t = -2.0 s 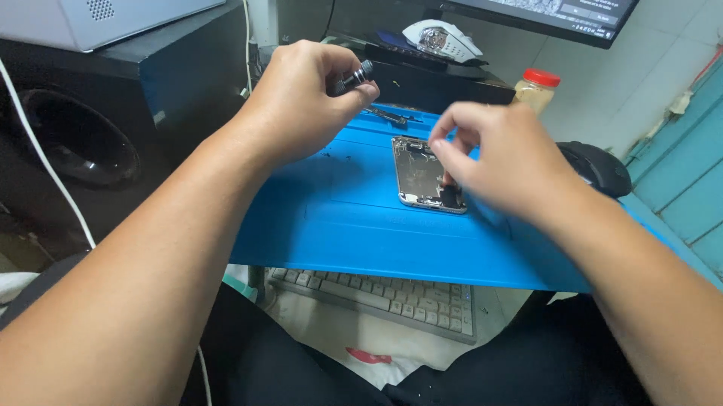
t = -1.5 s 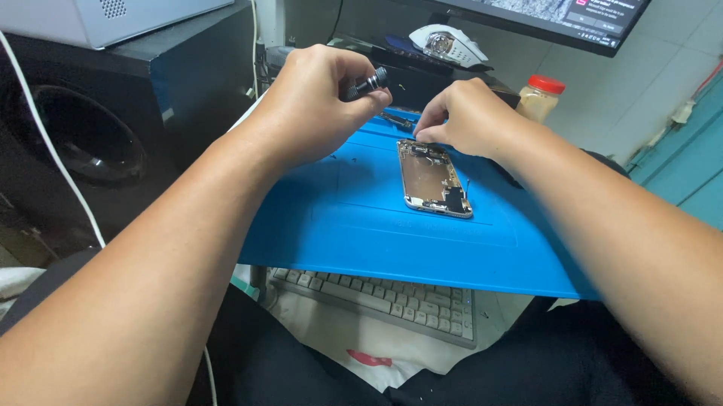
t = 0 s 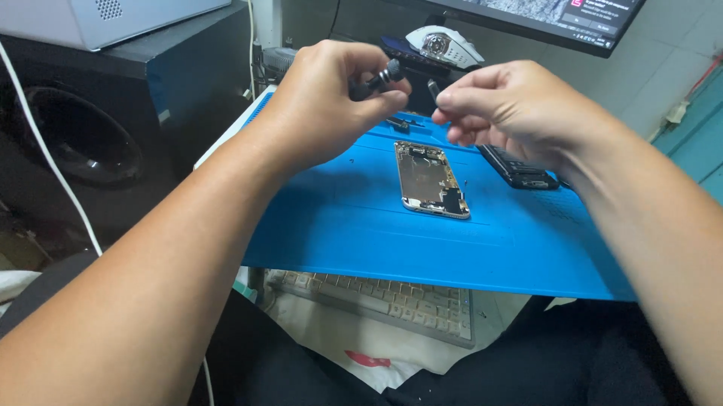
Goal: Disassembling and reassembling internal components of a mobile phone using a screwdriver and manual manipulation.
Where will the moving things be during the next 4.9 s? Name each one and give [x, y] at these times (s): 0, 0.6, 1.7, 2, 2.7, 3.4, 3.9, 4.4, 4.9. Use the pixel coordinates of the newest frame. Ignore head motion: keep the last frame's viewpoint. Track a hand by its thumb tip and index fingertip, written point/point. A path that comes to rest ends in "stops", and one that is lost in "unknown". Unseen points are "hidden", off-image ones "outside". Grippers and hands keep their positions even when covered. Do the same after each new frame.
black precision screwdriver: [373, 83] [407, 90] [414, 157] [413, 158] [359, 84] [357, 82] [300, 76] [285, 75] [289, 82]
small slim phone component: [435, 92] [449, 129] [433, 199] [429, 199] [416, 195] stops
left hand: [403, 96]/[402, 97] [448, 128]/[445, 126] [414, 193]/[401, 195] [420, 192]/[403, 190] [386, 87]/[360, 113] [386, 85]/[364, 114] outside/[308, 44] [300, 61]/[298, 75] [307, 73]/[303, 81]
right hand: [440, 103]/[440, 111] [454, 138]/[451, 137] [454, 195]/[439, 195] [449, 200]/[430, 198] [422, 198]/[426, 205] [422, 200]/[426, 207] [420, 197]/[423, 206] [428, 213]/[421, 181] [409, 198]/[409, 169]

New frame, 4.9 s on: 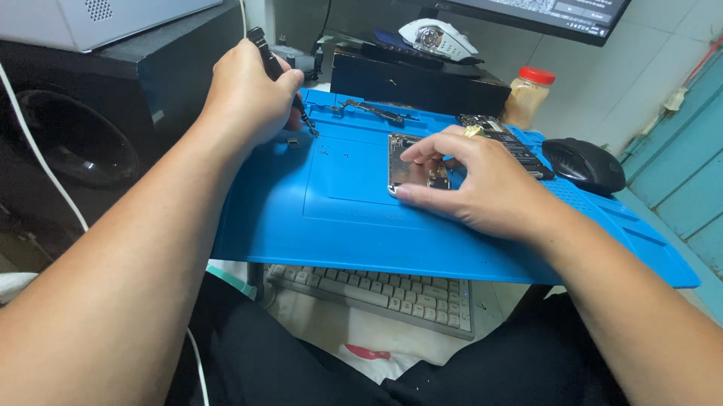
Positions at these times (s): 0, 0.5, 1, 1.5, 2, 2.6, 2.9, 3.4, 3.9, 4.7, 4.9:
black precision screwdriver: [280, 79] [292, 60] [353, 82] [359, 93] [361, 97] [360, 95] [361, 95] [360, 95] [362, 97] [381, 92] [386, 101]
left hand: [297, 69]/[293, 78] [317, 51]/[312, 65] [372, 74]/[351, 63] [377, 82]/[331, 55] [380, 87]/[336, 58] [378, 85]/[335, 56] [378, 86]/[339, 57] [379, 88]/[337, 56] [380, 89]/[339, 59] [395, 74]/[400, 39] [400, 85]/[408, 52]
right hand: [402, 190]/[402, 162] [417, 133]/[414, 131] [405, 148]/[407, 135] [406, 145]/[410, 139] [407, 144]/[417, 147] [408, 146]/[417, 145] [409, 146]/[416, 147] [408, 145]/[416, 147] [407, 146]/[417, 149] [412, 174]/[414, 181] [407, 177]/[414, 186]

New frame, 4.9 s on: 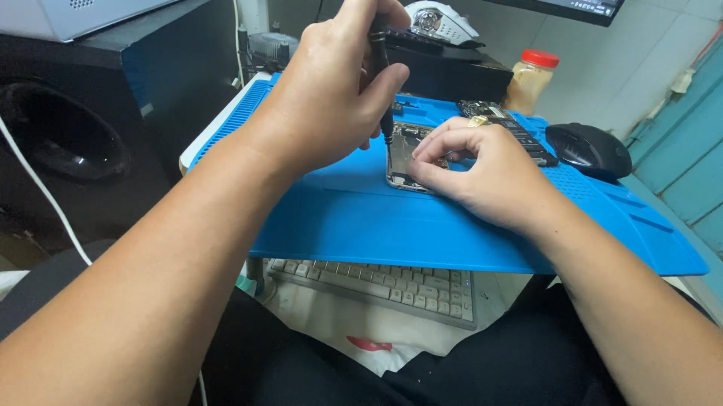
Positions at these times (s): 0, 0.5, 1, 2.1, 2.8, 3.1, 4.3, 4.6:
black precision screwdriver: [382, 88] [385, 90] [392, 93] [408, 91] [414, 100] [413, 100] [333, 52] [298, 61]
left hand: [396, 71]/[404, 34] [400, 78]/[407, 40] [402, 86]/[415, 43] [419, 59]/[461, 11] [438, 85]/[476, 34] [435, 83]/[475, 36] [344, 32]/outside [308, 39]/outside

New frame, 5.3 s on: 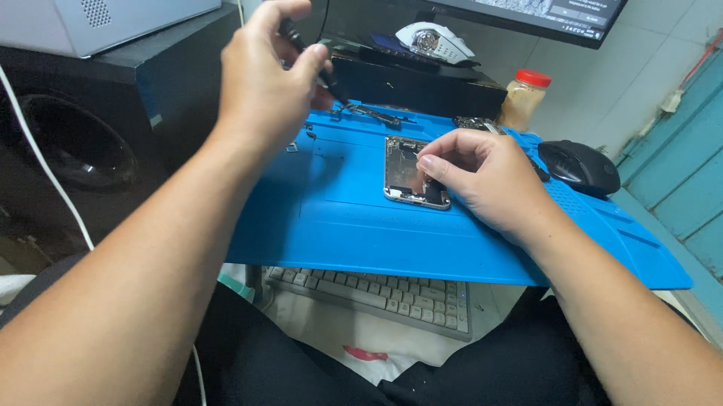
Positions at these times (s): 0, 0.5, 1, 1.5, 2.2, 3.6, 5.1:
black precision screwdriver: [316, 68] [368, 96] [374, 104] [374, 106] [377, 104] [431, 124] [438, 126]
left hand: [323, 47]/[313, 10] [364, 75]/[351, 47] [374, 87]/[365, 59] [375, 86]/[366, 58] [377, 83]/[364, 54] [442, 102]/[455, 63] [451, 107]/[471, 65]
right hand: [421, 161]/[418, 166] [422, 157]/[422, 156] [422, 158]/[426, 162] [421, 161]/[424, 165] [412, 168]/[420, 162] [395, 200]/[419, 195] [396, 199]/[407, 190]

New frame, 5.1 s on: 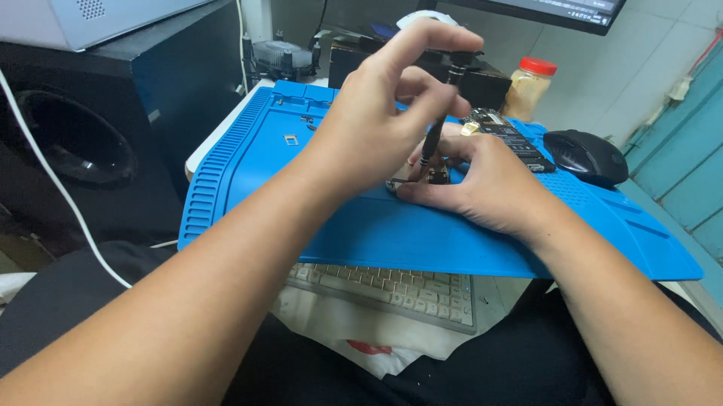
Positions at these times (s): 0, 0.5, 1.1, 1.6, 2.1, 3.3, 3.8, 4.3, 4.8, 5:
black precision screwdriver: [441, 115] [438, 113] [294, 15] hidden hidden hidden hidden hidden hidden hidden
opened phone housing: [417, 166] [417, 164] [415, 163] [401, 157] [408, 161] stops
black phone speaker module: hidden hidden hidden hidden hidden [421, 109] [420, 130] [426, 158] [427, 166] [428, 168]
left hand: [454, 94]/[474, 49] [433, 98]/[467, 48] [300, 40]/[330, 24] [263, 59]/[298, 64] [288, 73]/[310, 77] [394, 83]/[405, 64] [424, 127]/[435, 109] [425, 141]/[430, 143] [421, 155]/[424, 152] [422, 159]/[423, 155]
right hand: [399, 192]/[409, 182] [398, 192]/[407, 180] [405, 191]/[411, 179] [407, 186]/[410, 170] [425, 93]/[420, 97] [431, 102]/[429, 105] [433, 121]/[446, 96] [454, 159]/[439, 144] [439, 162]/[434, 144] [440, 161]/[433, 149]

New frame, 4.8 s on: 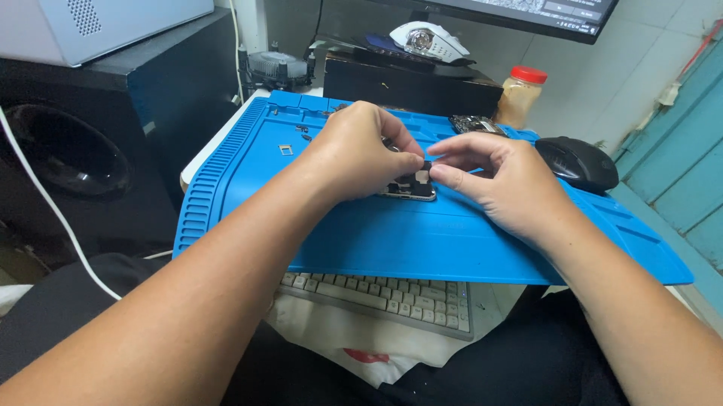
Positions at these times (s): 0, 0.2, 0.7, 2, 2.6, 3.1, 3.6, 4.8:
opened phone housing: [404, 175] [404, 175] [404, 175] [401, 165] [403, 166] [407, 167] [405, 169] [415, 159]
left hand: [415, 164]/[417, 160] [416, 167]/[416, 163] [416, 179]/[418, 176] [402, 178]/[397, 179] [404, 178]/[403, 177] [402, 179]/[405, 177] [406, 180]/[403, 179] [403, 193]/[410, 184]
right hand: [432, 170]/[427, 153] [433, 169]/[427, 157] [435, 171]/[429, 160] [415, 194]/[421, 193] [416, 198]/[422, 196] [417, 197]/[423, 196] [421, 200]/[421, 196] [434, 156]/[449, 146]

